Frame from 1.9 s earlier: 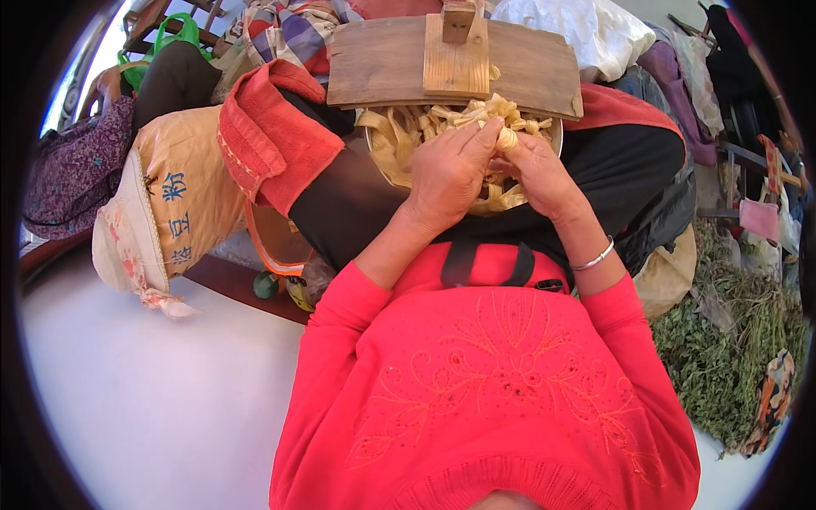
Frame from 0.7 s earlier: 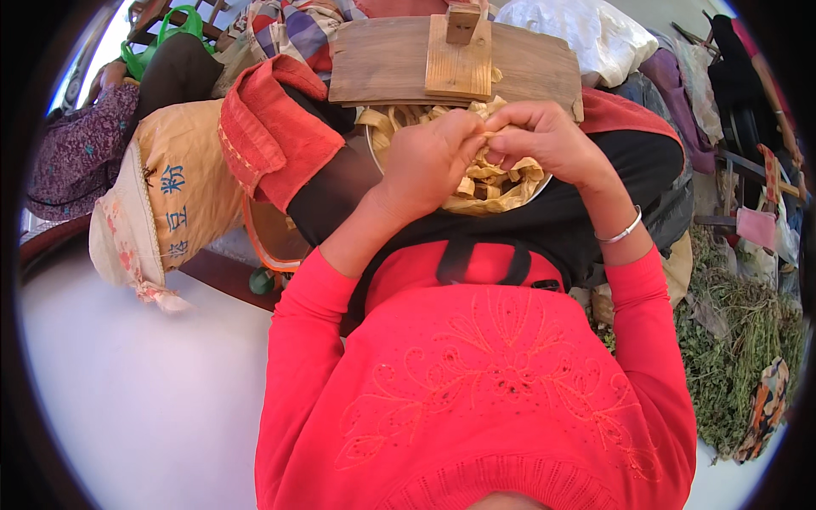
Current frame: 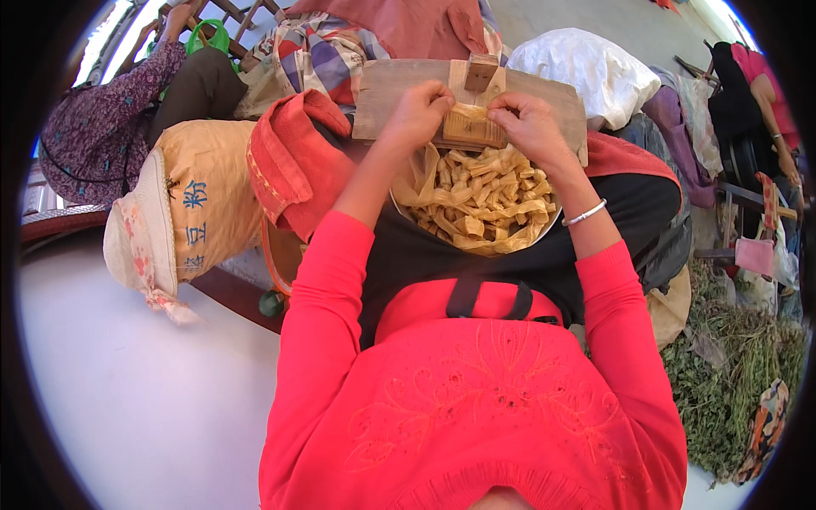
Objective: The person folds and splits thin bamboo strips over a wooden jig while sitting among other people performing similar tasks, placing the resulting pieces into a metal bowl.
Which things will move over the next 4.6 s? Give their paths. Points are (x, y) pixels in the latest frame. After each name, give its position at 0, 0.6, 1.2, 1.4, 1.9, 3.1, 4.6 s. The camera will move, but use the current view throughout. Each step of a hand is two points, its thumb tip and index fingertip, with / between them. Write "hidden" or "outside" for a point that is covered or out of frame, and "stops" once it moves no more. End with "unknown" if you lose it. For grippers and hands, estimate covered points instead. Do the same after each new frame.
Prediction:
short pale yellow strip: (462, 112) (500, 171) (509, 162) (505, 178) (504, 218) (461, 147) (514, 167)
left hand: (450, 101)/(450, 103) (510, 173)/(513, 175) (505, 176)/(518, 168) (508, 201)/(513, 188) (483, 221)/(494, 203) (454, 151)/(473, 163) (516, 172)/(515, 169)
right hand: (492, 114)/(493, 112) (507, 141)/(520, 150) (503, 166)/(492, 145) (503, 182)/(495, 156) (495, 211)/(487, 228) (527, 182)/(529, 157) (532, 157)/(521, 154)

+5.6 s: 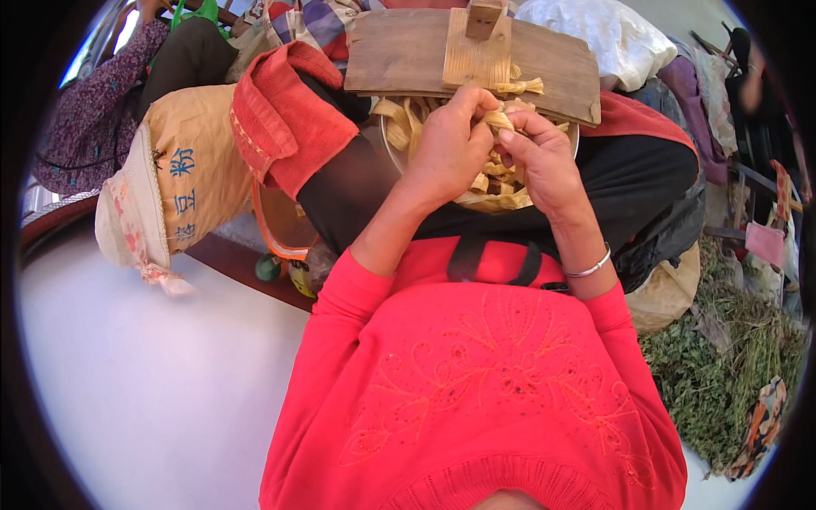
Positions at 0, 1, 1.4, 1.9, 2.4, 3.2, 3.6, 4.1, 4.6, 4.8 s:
short pale yellow strip: (497, 121) (503, 163) (490, 152) (505, 137) (481, 53) (524, 115) hidden hidden hidden hidden
left hand: (491, 126)/(492, 111) (486, 152)/(466, 173) (462, 144)/(457, 123) (489, 134)/(488, 135) (462, 48)/(464, 51) (510, 153)/(515, 123) (503, 169)/(508, 158) (423, 158)/(425, 151) (465, 161)/(483, 137) (454, 172)/(477, 145)
right hand: (503, 133)/(496, 125) (528, 168)/(525, 161) (532, 149)/(524, 153) (530, 138)/(522, 132) (508, 55)/(504, 54) (548, 127)/(549, 111) (529, 156)/(530, 128) (479, 138)/(480, 118) (501, 171)/(504, 166) (497, 185)/(497, 177)

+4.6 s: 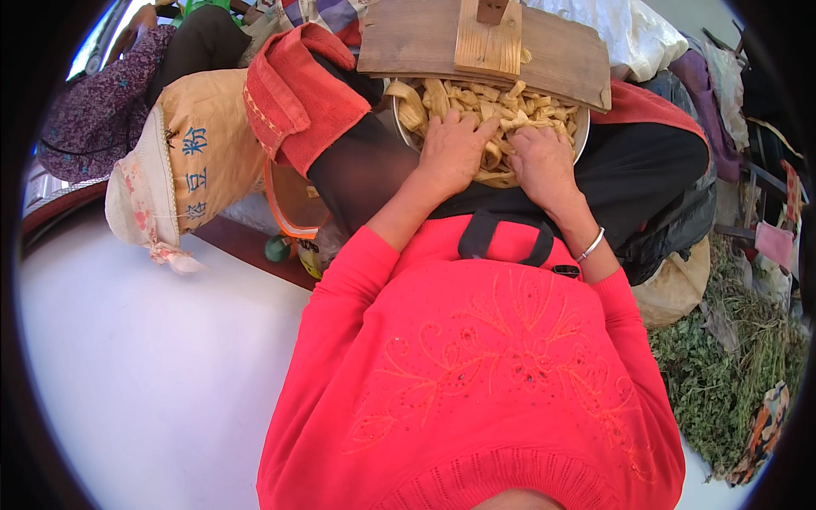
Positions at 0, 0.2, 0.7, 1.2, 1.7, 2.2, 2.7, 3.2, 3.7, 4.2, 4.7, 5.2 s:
long pale yellow strip: (497, 180) (489, 177) (497, 224) (445, 181) (401, 186) (495, 151) (403, 154) (383, 155) (390, 154) (389, 152) (395, 152) (425, 189)
left hand: (476, 143)/(494, 120) (465, 153)/(488, 127) (473, 226)/(478, 209) (269, 160)/(273, 187) (509, 192)/(524, 133) (484, 153)/(490, 123) (537, 156)/(534, 159) (532, 76)/(550, 81) (518, 105)/(523, 91) (534, 101)/(528, 83) (501, 128)/(500, 131) (502, 106)/(496, 113)
right hand: (512, 154)/(515, 149) (507, 166)/(507, 157) (543, 248)/(542, 220) (648, 222)/(647, 213) (522, 198)/(539, 196) (554, 171)/(570, 166) (551, 122)/(555, 140) (534, 64)/(518, 52) (530, 90)/(534, 98) (533, 98)/(525, 92) (552, 85)/(550, 80) (545, 114)/(554, 125)

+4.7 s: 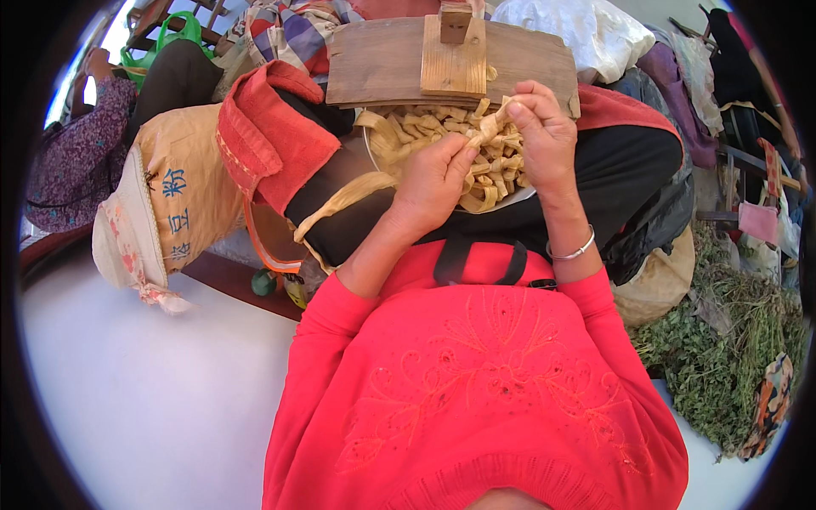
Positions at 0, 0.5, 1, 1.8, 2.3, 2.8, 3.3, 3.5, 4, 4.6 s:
long pale yellow strip: (367, 185) (399, 219) (395, 179) (349, 198) (343, 193) (354, 185) (356, 186) (357, 183) (355, 188) (343, 188)
left hand: (470, 151)/(469, 154) (468, 129)/(464, 136) (442, 75)/(451, 80) (473, 98)/(478, 110) (484, 95)/(499, 120) (499, 123)/(504, 120) (491, 146)/(495, 124) (498, 136)/(494, 116) (454, 155)/(452, 152) (467, 142)/(462, 138)
right hand: (517, 101)/(515, 97) (512, 133)/(522, 141) (484, 71)/(480, 76) (470, 84)/(475, 84) (487, 134)/(467, 129) (498, 92)/(491, 78) (496, 128)/(477, 131) (491, 130)/(480, 129) (525, 104)/(518, 98) (510, 137)/(514, 128)

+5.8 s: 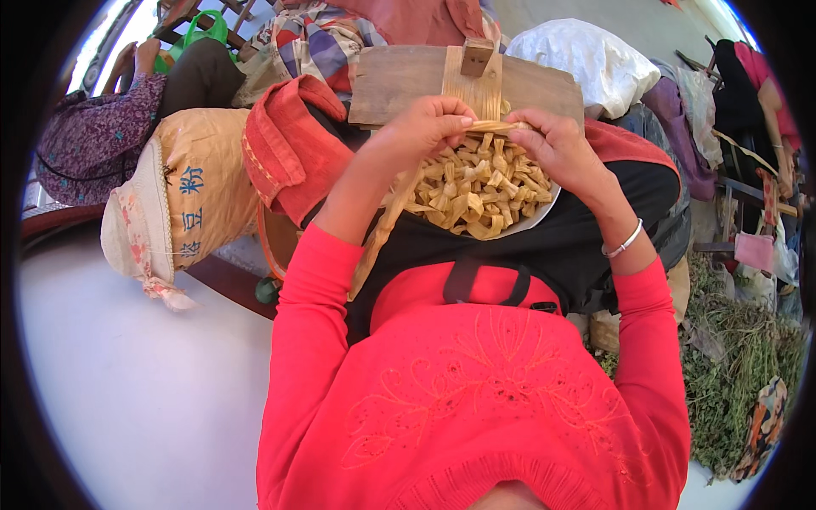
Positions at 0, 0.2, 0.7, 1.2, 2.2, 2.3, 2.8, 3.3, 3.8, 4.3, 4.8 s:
long pale yellow strip: (398, 201) (389, 186) (390, 202) (370, 202) (390, 204) (383, 204) (384, 199) (391, 197) (374, 210) (412, 192) (410, 199)
left hand: (471, 121)/(471, 127) (449, 93)/(452, 95) (441, 93)/(435, 95) (513, 164)/(515, 160) (510, 171)/(516, 159) (494, 173)/(502, 161) (507, 190)/(515, 162) (498, 157)/(509, 167) (487, 157)/(485, 146) (455, 101)/(460, 102) (435, 97)/(429, 98)
right hand: (515, 135)/(512, 126) (503, 103)/(503, 96) (494, 118)/(496, 115) (504, 126)/(513, 125) (525, 146)/(524, 143) (515, 160)/(521, 167) (504, 178)/(488, 169) (534, 128)/(529, 127) (511, 133)/(506, 126) (506, 99)/(502, 102) (505, 115)/(510, 113)

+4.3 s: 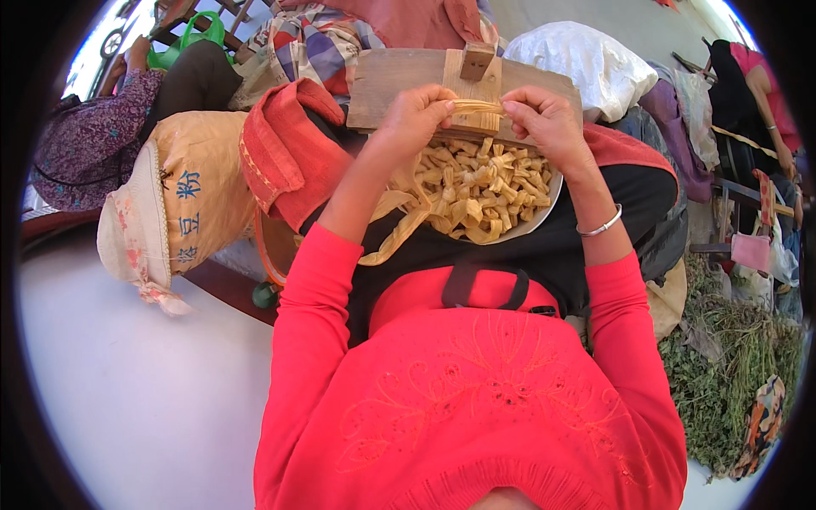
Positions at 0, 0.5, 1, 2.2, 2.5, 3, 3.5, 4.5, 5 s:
long pale yellow strip: (411, 198) (408, 204) (494, 179) (503, 165) (499, 154) (488, 162) (463, 125) (457, 113) (459, 164)
left hand: (454, 106)/(459, 107) (433, 102)/(428, 103) (484, 168)/(485, 176) (504, 184)/(509, 153) (503, 145)/(497, 145) (481, 172)/(474, 174) (464, 118)/(471, 125) (443, 99)/(437, 98) (462, 132)/(469, 133)
right hand: (505, 105)/(501, 107) (504, 120)/(508, 119) (516, 169)/(526, 175) (502, 169)/(486, 157) (511, 151)/(507, 147) (543, 109)/(532, 102) (503, 110)/(499, 114) (487, 119)/(490, 113) (464, 135)/(469, 120)

